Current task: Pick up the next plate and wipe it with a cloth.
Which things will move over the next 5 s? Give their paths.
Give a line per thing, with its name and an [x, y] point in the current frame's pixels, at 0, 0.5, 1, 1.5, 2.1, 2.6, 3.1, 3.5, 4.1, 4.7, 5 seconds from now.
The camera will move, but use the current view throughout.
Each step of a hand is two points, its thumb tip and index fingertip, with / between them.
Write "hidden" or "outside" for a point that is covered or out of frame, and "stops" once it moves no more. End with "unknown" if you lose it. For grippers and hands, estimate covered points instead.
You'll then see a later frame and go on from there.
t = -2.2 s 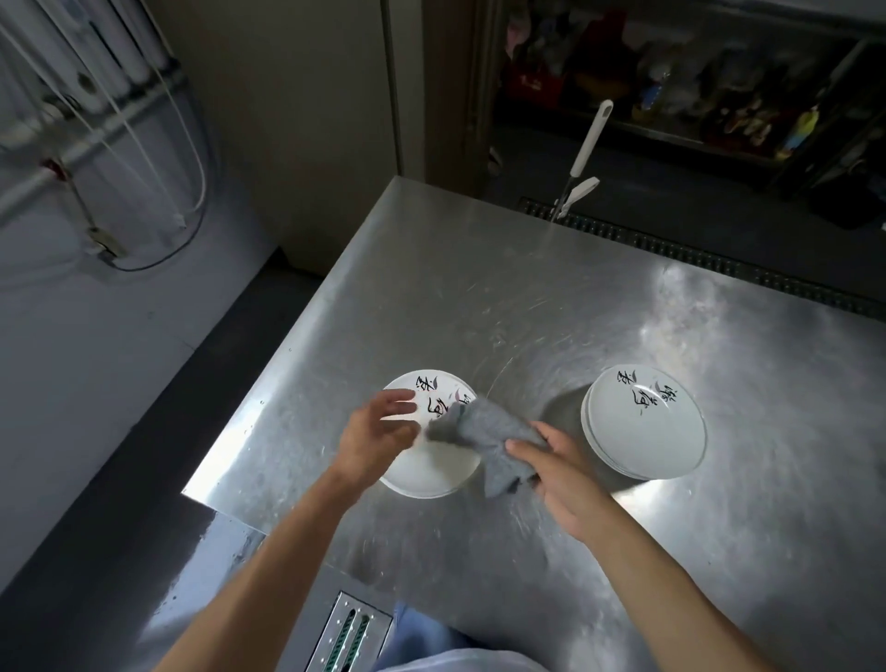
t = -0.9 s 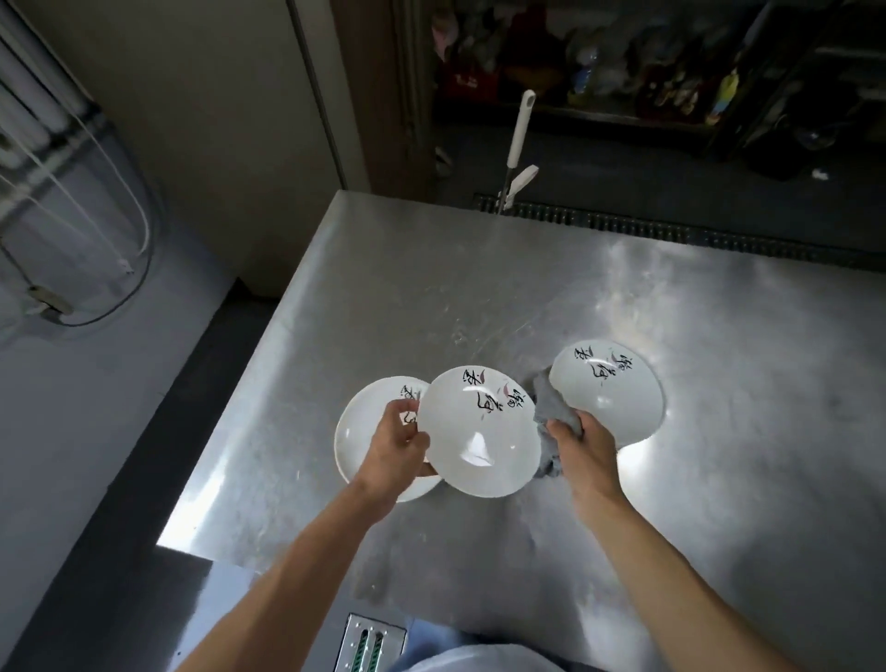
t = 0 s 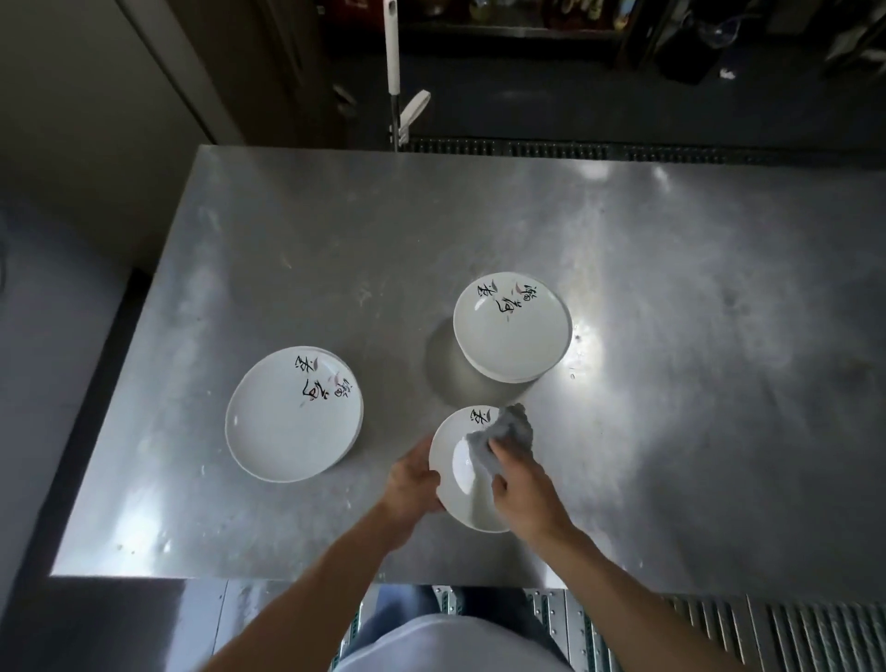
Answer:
gray cloth: [503, 436] [483, 436] [469, 438] [454, 437] [414, 451] [411, 447] [424, 433] [439, 419] [436, 437] [424, 452] [444, 459]
white plate with calligraphy: [480, 468] [464, 461] [449, 466] [460, 485] [444, 468] [451, 480] [432, 460] [444, 468] [440, 465] [450, 482] [444, 456]
left hand: [447, 489]/[456, 443] [420, 475]/[432, 441] [415, 490]/[413, 438] [413, 488]/[422, 464] [422, 492]/[429, 466] [417, 489]/[421, 476] [417, 502]/[406, 451] [420, 491]/[418, 464] [429, 478]/[419, 468] [426, 498]/[437, 461] [418, 466]/[426, 420]
right hand: [502, 479]/[484, 434] [485, 484]/[470, 443] [480, 488]/[454, 453] [460, 477]/[440, 436] [450, 479]/[418, 442] [438, 479]/[423, 435] [446, 477]/[423, 435] [461, 461]/[438, 424] [449, 465]/[428, 433] [450, 475]/[422, 453] [453, 489]/[448, 484]

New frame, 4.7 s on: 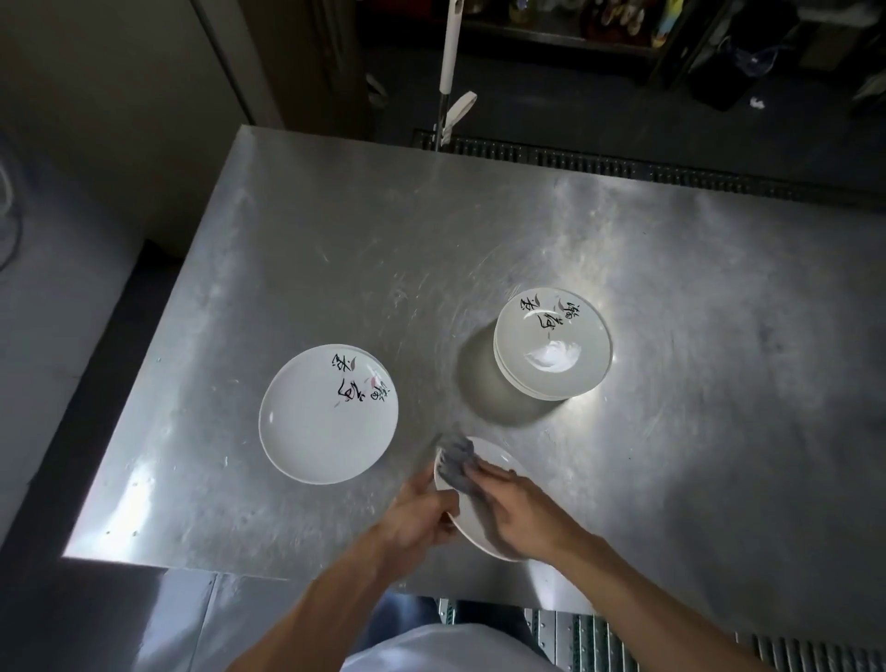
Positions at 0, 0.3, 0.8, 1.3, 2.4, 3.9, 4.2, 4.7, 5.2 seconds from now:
gray cloth: [457, 464] [482, 475] [505, 415] [525, 417] [511, 438] [467, 436] [502, 417] [458, 448] [493, 430]
white plate with calligraphy: [485, 499] [482, 472] [491, 458] [499, 488] [498, 491] [497, 508] [490, 462] [497, 502] [486, 476]
left hand: [463, 514]/[471, 475] [456, 480]/[465, 433] [462, 447]/[451, 451] [484, 479]/[471, 470] [475, 475]/[468, 457] [480, 501]/[478, 477] [477, 489]/[466, 469] [481, 504]/[478, 474] [476, 485]/[471, 473]
right hand: [482, 490]/[454, 465] [492, 508]/[483, 500] [503, 443]/[524, 434] [531, 438]/[526, 426] [520, 463]/[511, 428] [495, 463]/[470, 438] [523, 435]/[507, 417] [499, 470]/[471, 441] [520, 453]/[499, 433]

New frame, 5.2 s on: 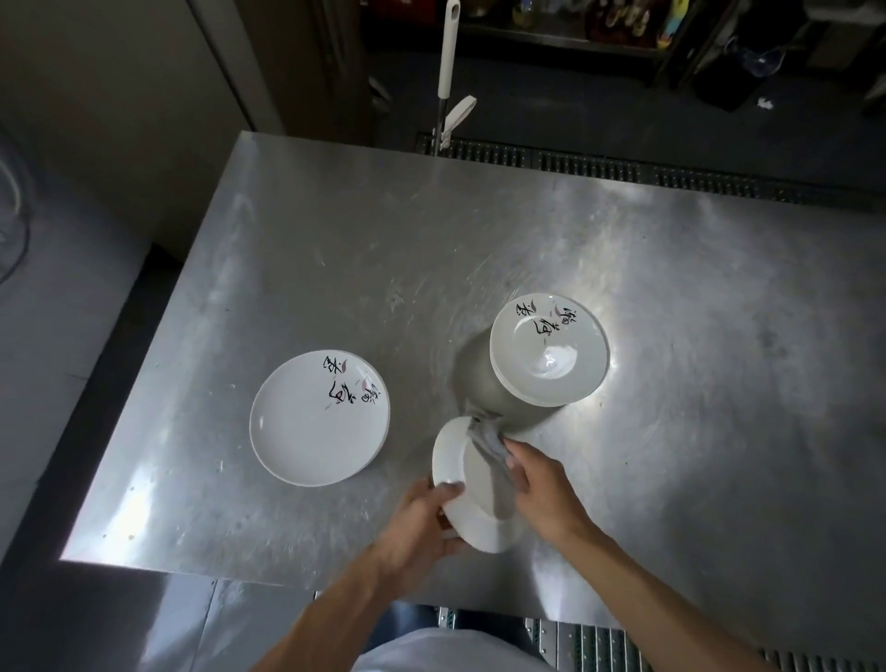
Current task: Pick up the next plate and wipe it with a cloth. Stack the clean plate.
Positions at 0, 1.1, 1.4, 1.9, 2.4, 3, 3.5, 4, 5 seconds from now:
gray cloth: [487, 436] [468, 450] [451, 454] [483, 463] [545, 443] [642, 393] [632, 425] [578, 415] [382, 382]
white plate with calligraphy: [479, 484] [475, 497] [483, 515] [473, 471] [493, 484] [545, 395] [541, 353] [550, 350] [550, 350]
left hand: [468, 494]/[465, 480] [454, 487]/[462, 478] [460, 516]/[462, 489] [456, 488]/[448, 461] [466, 435]/[465, 439] [485, 402]/[491, 381] [508, 380]/[499, 355] [502, 388]/[488, 366] [260, 463]/[271, 438]
right hand: [514, 461]/[494, 440] [481, 472]/[454, 446] [481, 476]/[449, 460] [495, 505]/[477, 472] [521, 446]/[536, 451] [615, 394]/[627, 404] [636, 415]/[639, 421] [584, 402]/[578, 409] [381, 392]/[389, 398]

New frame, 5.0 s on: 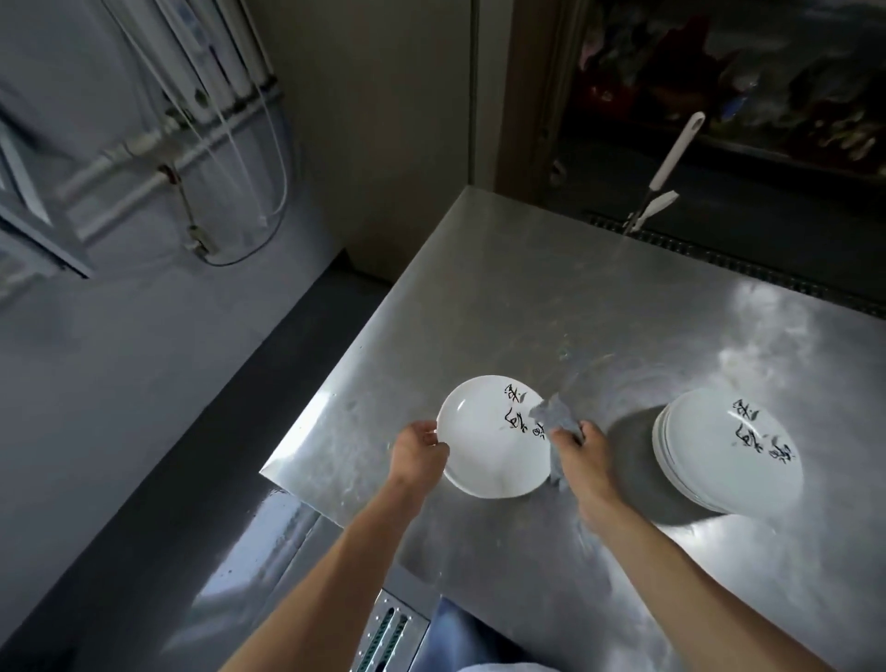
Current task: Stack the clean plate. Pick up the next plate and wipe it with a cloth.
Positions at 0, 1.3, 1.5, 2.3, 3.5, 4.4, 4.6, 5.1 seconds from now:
gray cloth: [556, 423] [664, 552] [615, 582] [634, 555] [620, 536] [599, 547] [588, 559] [590, 576]
white plate with calligraphy: [494, 436] [644, 591] [637, 586] [628, 573] [612, 561] [612, 563] [618, 582] [619, 607]
left hand: [438, 454]/[450, 437] [599, 583]/[600, 555] [598, 582]/[591, 554] [580, 569]/[606, 541] [584, 584]/[584, 543] [609, 603]/[602, 542] [597, 588]/[583, 569] [592, 597]/[607, 583]
right hand: [554, 431]/[559, 439] [626, 594]/[651, 548] [629, 613]/[625, 558] [649, 586]/[635, 526] [645, 575]/[645, 520] [634, 579]/[618, 517] [609, 570]/[598, 529] [612, 576]/[589, 535]

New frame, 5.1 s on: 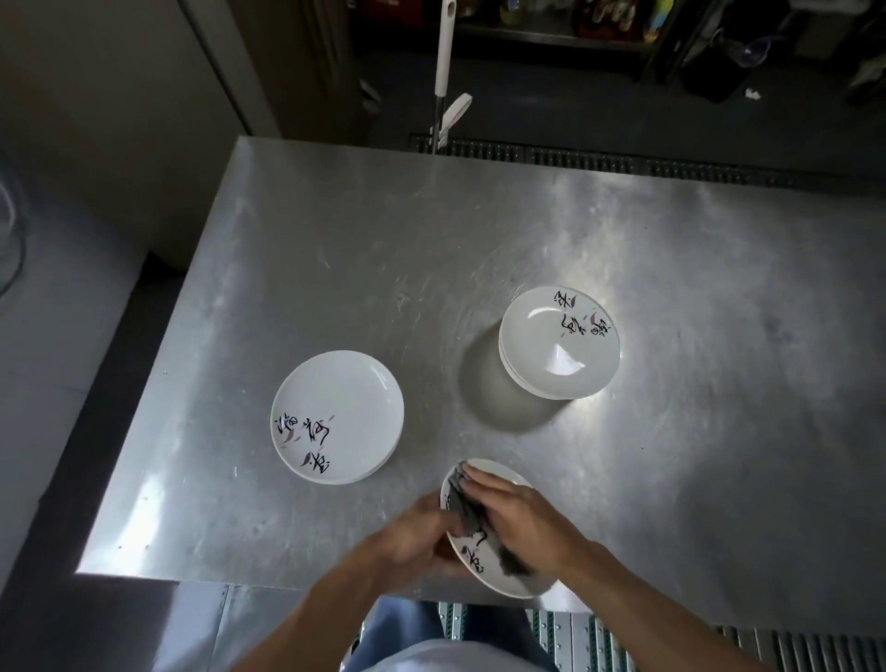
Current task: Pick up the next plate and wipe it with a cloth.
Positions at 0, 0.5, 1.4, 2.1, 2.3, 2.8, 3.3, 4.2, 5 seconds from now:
gray cloth: [471, 510] [474, 472] [468, 505] [560, 415] [517, 495] [487, 472] [496, 477] [450, 462] [469, 458]
white plate with calligraphy: [498, 528] [493, 510] [485, 482] [511, 489] [511, 514] [503, 514] [503, 529] [491, 504] [491, 521]
left hand: [467, 536]/[483, 512] [457, 506]/[454, 496] [455, 504]/[456, 456] [492, 487]/[470, 494] [486, 499]/[489, 490] [474, 504]/[482, 498] [482, 499]/[479, 482] [473, 489]/[475, 471] [477, 498]/[477, 477]
right hand: [490, 500]/[462, 472] [492, 485]/[480, 448] [471, 544]/[455, 498] [552, 430]/[548, 412] [521, 472]/[505, 444] [518, 487]/[493, 446] [514, 477]/[493, 433] [483, 483]/[464, 447] [478, 478]/[466, 447]

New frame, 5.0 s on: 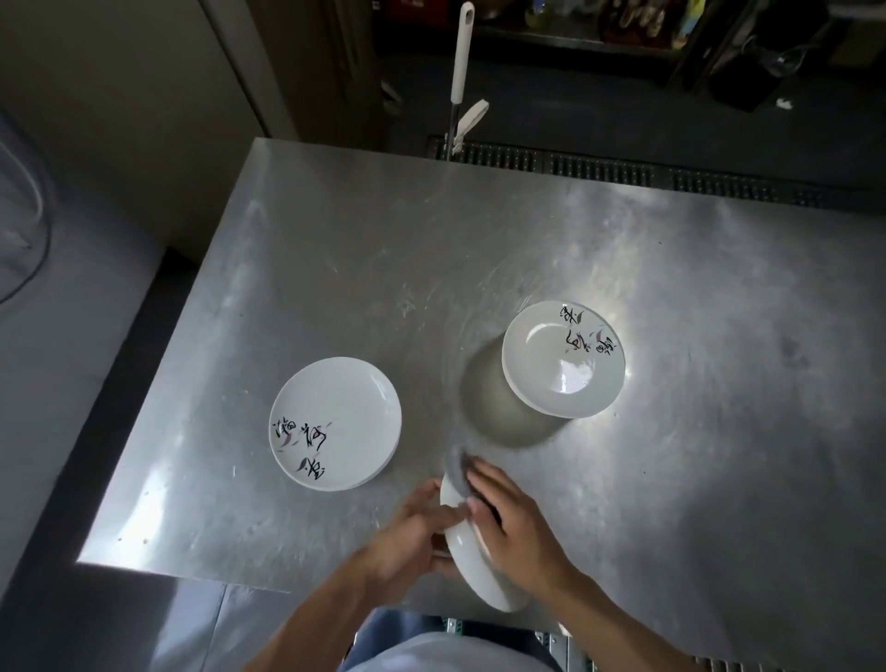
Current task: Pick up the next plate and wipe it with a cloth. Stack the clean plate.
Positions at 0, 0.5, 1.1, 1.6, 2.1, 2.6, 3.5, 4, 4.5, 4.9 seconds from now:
gray cloth: [464, 474] [449, 470] [496, 490] [502, 475] [486, 484] [581, 457] [612, 401] [459, 376] [353, 448] [324, 452]
white plate with calligraphy: [482, 540] [488, 527] [475, 509] [488, 508] [483, 481] [519, 448] [558, 359] [567, 358] stops
left hand: [469, 516]/[471, 493] [471, 536]/[468, 505] [456, 505]/[455, 471] [468, 514]/[462, 481] [470, 476]/[468, 458] [461, 448]/[448, 428] [519, 363]/[501, 359] [399, 375]/[404, 381] [287, 458]/[320, 474] [257, 389]/[262, 397]
right hand: [471, 495]/[461, 462] [477, 485]/[460, 459] [507, 510]/[488, 474] [520, 470]/[499, 445] [492, 528]/[495, 475] [582, 423]/[580, 417] [627, 382]/[622, 370] [507, 357]/[496, 346] [378, 335]/[335, 352] [343, 430]/[333, 426]

